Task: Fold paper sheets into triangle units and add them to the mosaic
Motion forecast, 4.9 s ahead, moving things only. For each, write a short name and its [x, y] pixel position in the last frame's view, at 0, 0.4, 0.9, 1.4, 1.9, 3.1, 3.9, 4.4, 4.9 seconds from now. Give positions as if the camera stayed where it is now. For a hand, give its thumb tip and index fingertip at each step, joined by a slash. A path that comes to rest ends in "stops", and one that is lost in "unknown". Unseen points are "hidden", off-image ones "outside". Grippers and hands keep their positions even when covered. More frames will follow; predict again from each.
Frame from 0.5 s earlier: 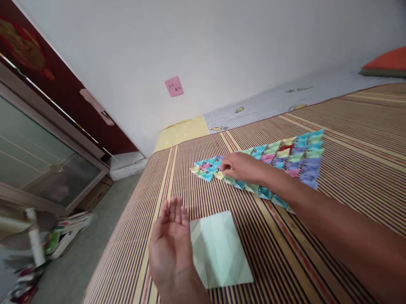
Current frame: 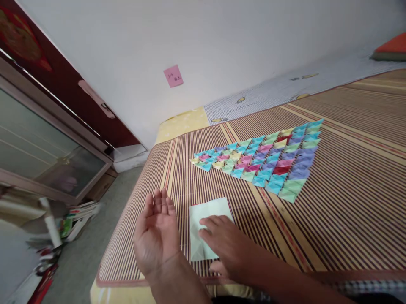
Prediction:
light green paper sheet: [209, 226] [209, 226] [223, 201] [252, 188] [242, 178] [257, 177] [223, 180] [231, 174] [238, 173]
left hand: [149, 204]/[150, 197] [152, 203]/[152, 197] [158, 196]/[164, 192] [226, 192]/[224, 187] [223, 184]/[218, 175] [247, 181]/[241, 176] [215, 179]/[206, 176] [235, 179]/[221, 171] [241, 180]/[231, 175]
right hand: [210, 270]/[203, 242] [205, 267]/[206, 245] [229, 204]/[220, 203] [259, 174]/[255, 171] [257, 168]/[253, 171] [255, 168]/[253, 164] [250, 194]/[256, 205] [244, 187]/[251, 196] [246, 180]/[264, 189]

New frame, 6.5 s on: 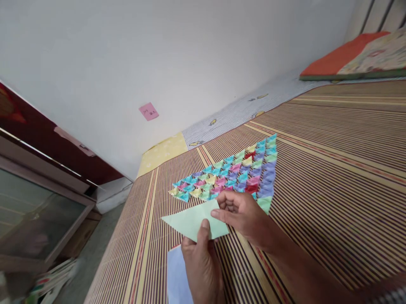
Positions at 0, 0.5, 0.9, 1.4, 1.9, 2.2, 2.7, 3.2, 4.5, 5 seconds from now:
light green paper sheet: [199, 220] [197, 222] [196, 223] [197, 223] [197, 223] [198, 224] [197, 224] [196, 224] [201, 214] [193, 215]
right hand: [209, 213]/[216, 210] [213, 210]/[222, 208] [219, 210]/[220, 209] [219, 215]/[222, 215] [217, 210]/[226, 215] [217, 212]/[226, 213] [213, 214]/[219, 213] [212, 214]/[224, 217] [215, 199]/[220, 209] [216, 214]/[218, 215]

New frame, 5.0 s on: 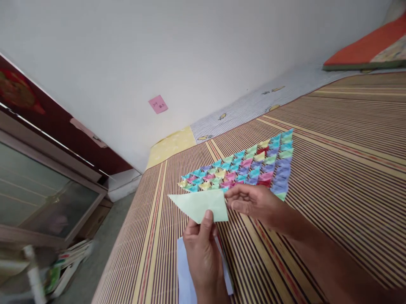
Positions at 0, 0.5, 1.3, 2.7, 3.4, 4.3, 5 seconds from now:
light green paper sheet: [203, 205] [208, 198] [228, 231] [219, 218] [221, 219] [223, 218] [230, 223]
left hand: [211, 209]/[203, 202] [217, 211]/[215, 208] [219, 211]/[220, 210] [223, 212]/[219, 203] [221, 210]/[219, 203] [222, 208]/[219, 201] [231, 210]/[231, 207]
right hand: [227, 206]/[229, 207] [235, 197]/[234, 202] [233, 216]/[219, 214] [225, 207]/[239, 216] [226, 206]/[242, 217] [228, 205]/[242, 218] [229, 201]/[231, 209]

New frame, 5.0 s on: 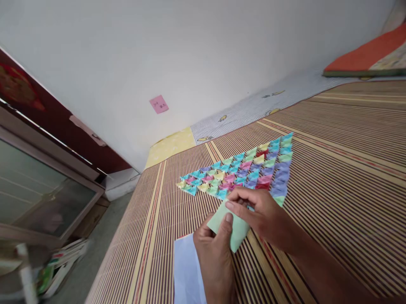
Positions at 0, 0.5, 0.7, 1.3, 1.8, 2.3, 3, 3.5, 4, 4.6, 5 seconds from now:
light green paper sheet: [230, 225] [226, 221] [226, 221] [227, 223] [232, 226] [245, 237] [227, 220] [229, 220] [232, 225] [229, 220] [222, 220]
left hand: [230, 212]/[230, 209] [226, 212]/[224, 205] [225, 211]/[224, 205] [226, 211]/[225, 203] [233, 212]/[234, 210] [240, 222]/[238, 227] [219, 213]/[220, 221] [220, 212]/[223, 221] [223, 212]/[229, 221] [219, 212]/[225, 217] [213, 212]/[216, 216]
right hand: [228, 203]/[230, 212] [234, 206]/[245, 213] [234, 208]/[245, 216] [232, 207]/[236, 209] [228, 202]/[236, 217] [227, 215]/[237, 225] [225, 216]/[239, 224] [227, 211]/[236, 222] [226, 208]/[216, 209] [223, 206]/[220, 204] [218, 209]/[230, 218]

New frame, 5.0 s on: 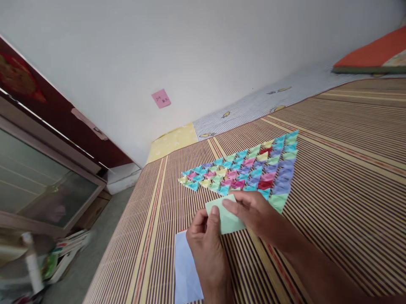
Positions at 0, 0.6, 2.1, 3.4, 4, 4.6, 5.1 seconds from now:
light green paper sheet: [225, 215] [216, 215] [212, 221] [223, 204] stops
left hand: [216, 207]/[218, 211] [210, 206]/[209, 211] [200, 208]/[198, 215] [229, 210]/[219, 201] [230, 211]/[218, 198] [230, 212]/[223, 203] [233, 212]/[228, 207]
right hand: [221, 203]/[233, 213] [233, 227]/[243, 231] [221, 230]/[235, 246] [224, 199]/[225, 204] [234, 191]/[233, 194] [238, 196]/[235, 194] [235, 201]/[233, 200]

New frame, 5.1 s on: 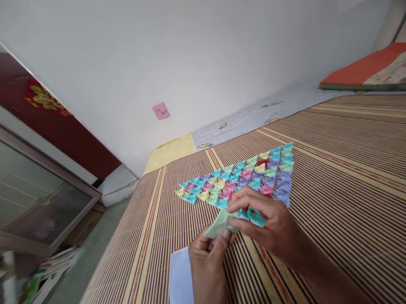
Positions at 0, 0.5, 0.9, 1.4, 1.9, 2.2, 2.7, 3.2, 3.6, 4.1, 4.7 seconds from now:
light green paper sheet: [221, 225] [220, 225] [219, 224] [216, 221] [216, 220] [215, 220] [212, 220] [221, 223] [219, 219] [219, 221] [215, 220]
left hand: [231, 230]/[227, 224] [229, 228]/[226, 221] [232, 231]/[224, 216] [223, 231]/[205, 213] [222, 233]/[207, 212] [216, 232]/[208, 229] [224, 226]/[210, 233] [230, 227]/[214, 213] [230, 229]/[222, 217] [227, 226]/[219, 226] [222, 224]/[218, 230]
right hand: [232, 218]/[230, 217] [232, 221]/[230, 222] [228, 222]/[231, 228] [232, 227]/[224, 233] [232, 227]/[227, 234] [233, 227]/[226, 235] [233, 223]/[227, 229] [227, 213]/[231, 223] [218, 221]/[217, 222] [219, 220]/[226, 228] [224, 209]/[235, 221]

